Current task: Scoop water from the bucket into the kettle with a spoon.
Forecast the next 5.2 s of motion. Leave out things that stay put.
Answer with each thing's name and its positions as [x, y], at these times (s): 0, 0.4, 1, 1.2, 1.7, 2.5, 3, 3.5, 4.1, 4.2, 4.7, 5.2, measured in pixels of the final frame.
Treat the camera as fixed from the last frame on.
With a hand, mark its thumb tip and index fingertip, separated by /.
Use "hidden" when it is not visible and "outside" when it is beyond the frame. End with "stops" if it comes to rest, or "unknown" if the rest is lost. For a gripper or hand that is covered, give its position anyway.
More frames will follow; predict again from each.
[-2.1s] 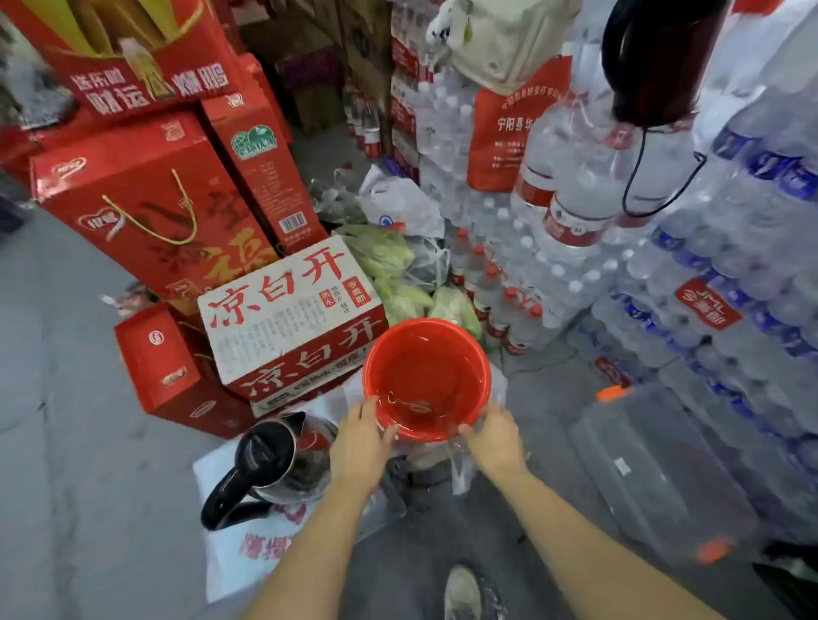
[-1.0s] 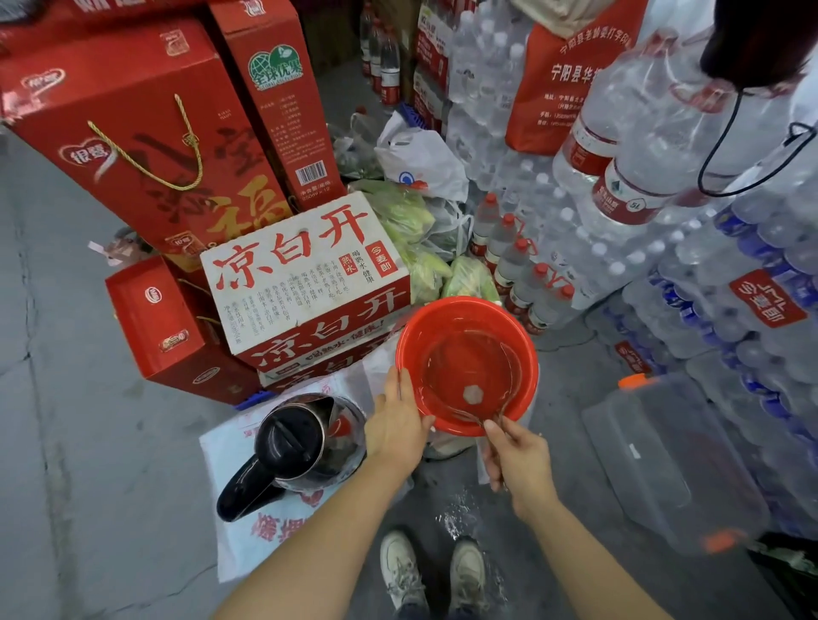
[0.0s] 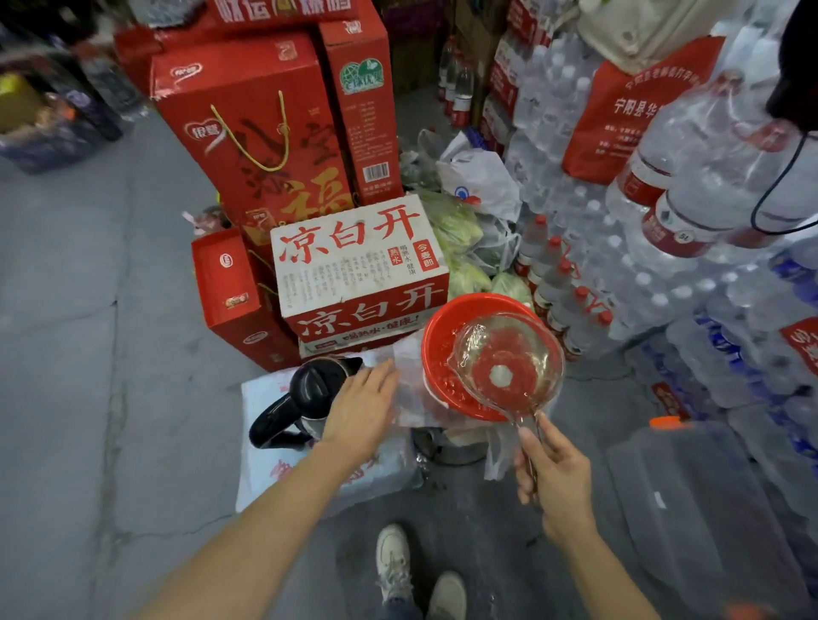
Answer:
steel electric kettle with black lid and handle: [320, 396] [338, 399] [312, 401] [301, 403] [293, 409] [290, 410] [285, 410] [287, 408] [297, 408] [301, 408] [321, 404] [325, 400]
clear plastic water ladle: [509, 367] [493, 367] [388, 376] [351, 373] [351, 375] [357, 371] [343, 370] [338, 369] [316, 357] [370, 343] [492, 364] [481, 359]
left hand: [389, 408]/[394, 368] [293, 435]/[319, 384] [307, 428]/[288, 375] [294, 432]/[271, 369] [281, 431]/[256, 373] [275, 422]/[246, 364] [275, 419]/[241, 362] [272, 419]/[241, 363] [266, 407]/[239, 367] [263, 403]/[240, 367] stops
right hand: [522, 434]/[542, 406] [506, 443]/[529, 411] [397, 458]/[440, 422] [357, 457]/[407, 418] [368, 460]/[400, 420] [373, 450]/[402, 412] [366, 446]/[394, 407] [353, 464]/[371, 420] [387, 471]/[364, 407] [396, 454]/[402, 391] [519, 402]/[520, 345] [503, 405]/[523, 376]

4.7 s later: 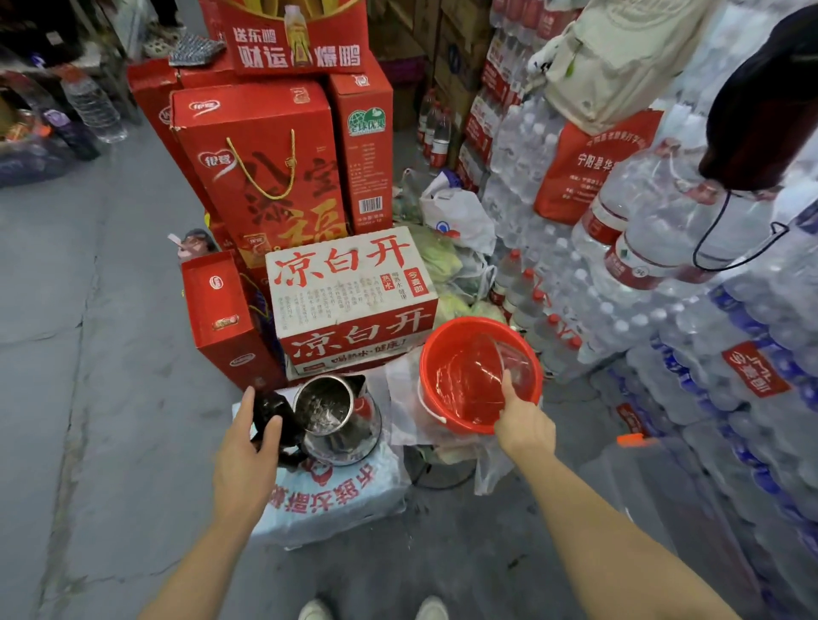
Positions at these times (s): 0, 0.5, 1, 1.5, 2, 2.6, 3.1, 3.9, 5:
steel electric kettle with black lid and handle: [330, 417] [335, 413] [334, 417] [317, 420] [307, 420] [305, 422] [306, 422] [328, 415] [331, 415]
clear plastic water ladle: [488, 378] [475, 377] [473, 376] [399, 373] [387, 362] [375, 356] [352, 357] [493, 377] [459, 363]
left hand: [275, 417]/[254, 388] [276, 414]/[253, 387] [291, 410]/[264, 381] [283, 414]/[259, 380] [281, 416]/[257, 381] [277, 418]/[253, 383] [279, 417]/[255, 382] [280, 414]/[258, 379] [288, 411]/[266, 380]
right hand: [512, 413]/[511, 362] [496, 417]/[512, 392] [499, 438]/[517, 400] [419, 444]/[442, 395] [399, 430]/[416, 379] [393, 424]/[406, 375] [390, 442]/[368, 388] [508, 409]/[510, 364] [486, 423]/[502, 383]

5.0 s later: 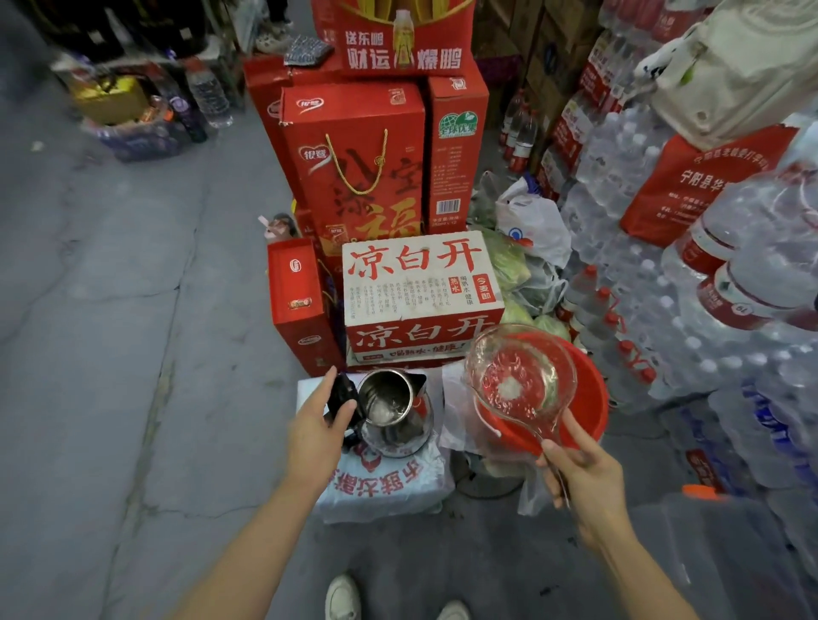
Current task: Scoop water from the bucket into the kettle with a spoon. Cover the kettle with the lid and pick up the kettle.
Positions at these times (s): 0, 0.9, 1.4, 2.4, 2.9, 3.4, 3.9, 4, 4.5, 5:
steel electric kettle with black lid and handle: [390, 410] [368, 411] [364, 411] [364, 411] [384, 408] [394, 407] [388, 404] stops
clear plastic water ladle: [521, 380] [440, 365] [432, 361] [473, 371] [536, 397] stops
left hand: [352, 400]/[335, 367] [348, 404]/[328, 365] [345, 407]/[325, 367] [346, 407]/[329, 367] [354, 409]/[336, 371] [399, 399]/[373, 355] [378, 418]/[386, 374] [377, 427]/[386, 379] [354, 433]/[340, 402] [359, 418]/[348, 401]
right hand: [545, 447]/[567, 409] [449, 434]/[467, 385] [441, 441]/[450, 387] [466, 440]/[505, 410] [532, 435]/[552, 426] [424, 414]/[440, 394] [401, 394]/[411, 376] [399, 394]/[413, 376] [404, 403]/[426, 385] [417, 398]/[421, 377]

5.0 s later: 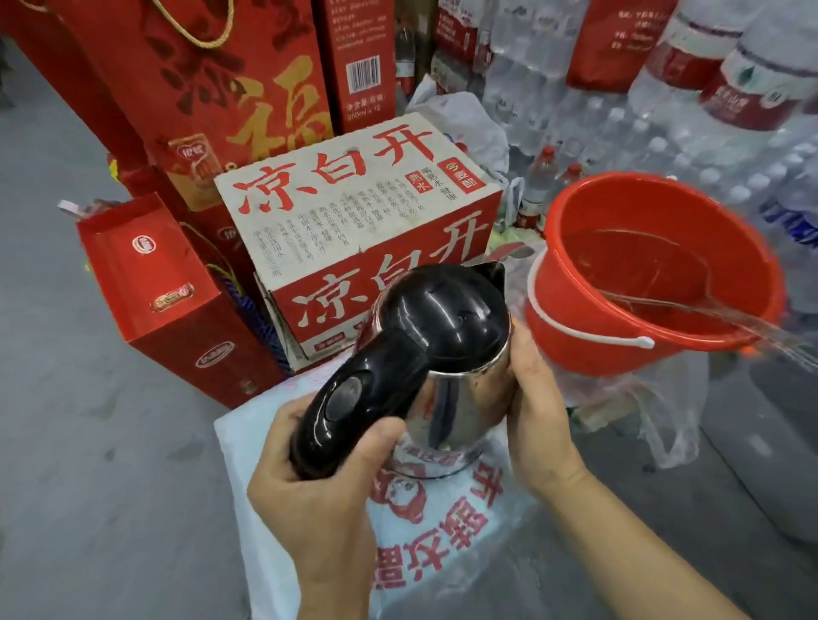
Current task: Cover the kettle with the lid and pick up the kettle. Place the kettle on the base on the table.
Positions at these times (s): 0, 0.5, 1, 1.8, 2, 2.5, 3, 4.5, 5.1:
steel electric kettle with black lid and handle: [435, 364] outside hidden hidden hidden hidden hidden hidden hidden
right hand: [505, 324]/[470, 296] outside unknown

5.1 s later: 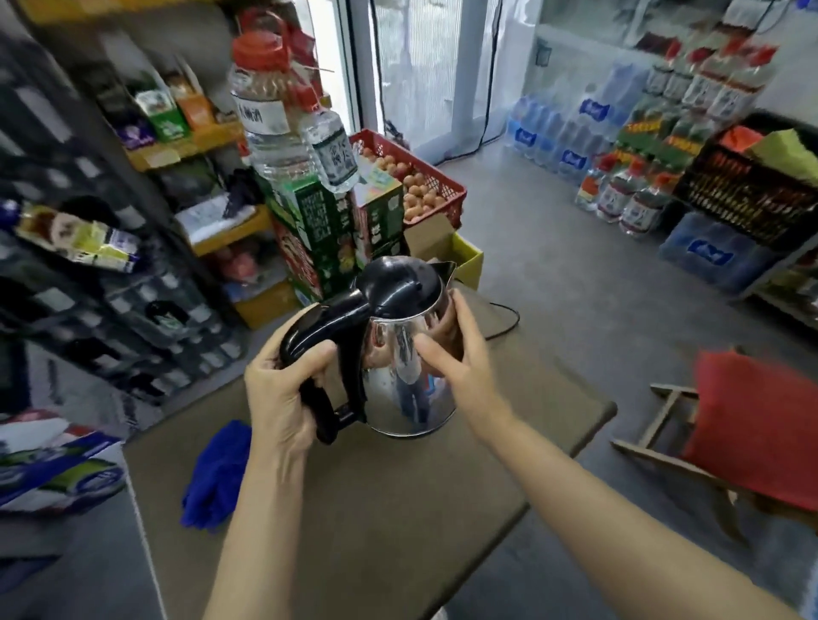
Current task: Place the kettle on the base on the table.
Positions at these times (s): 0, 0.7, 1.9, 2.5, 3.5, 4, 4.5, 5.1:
steel electric kettle with black lid and handle: [400, 345] [385, 300] [374, 316] stops
left hand: [342, 341]/[319, 307] [349, 306]/[330, 286] [329, 317]/[309, 321] [337, 325]/[317, 325] [331, 315]/[311, 319] [337, 326]/[319, 327] [330, 313]/[318, 323] [324, 310]/[311, 329]
right hand: [411, 333]/[442, 283] [394, 291]/[400, 262] [396, 276]/[383, 275] [405, 280]/[390, 277] [399, 278]/[386, 269] [405, 282]/[391, 273] [395, 286]/[385, 279] [390, 282]/[382, 272]

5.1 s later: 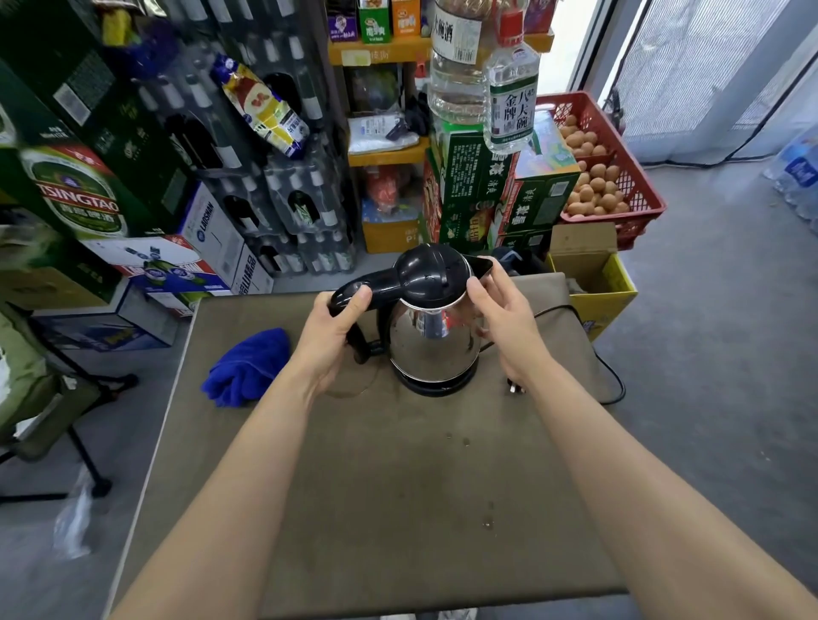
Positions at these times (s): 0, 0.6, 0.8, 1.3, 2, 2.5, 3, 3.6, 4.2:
left hand: [371, 278]/[364, 289] [387, 271]/[387, 286] [387, 279]/[381, 290] [375, 263]/[372, 271] [372, 281]/[370, 284] [383, 281]/[373, 289] [384, 282]/[374, 290] [413, 287]/[405, 265] [382, 289]/[375, 277]
right hand: [470, 282]/[467, 266] [464, 287]/[474, 261] [468, 299]/[478, 269] [458, 299]/[467, 264] [457, 315]/[470, 267] [455, 307]/[477, 258] [464, 301]/[490, 251] [466, 315]/[503, 265] [445, 314]/[462, 272]

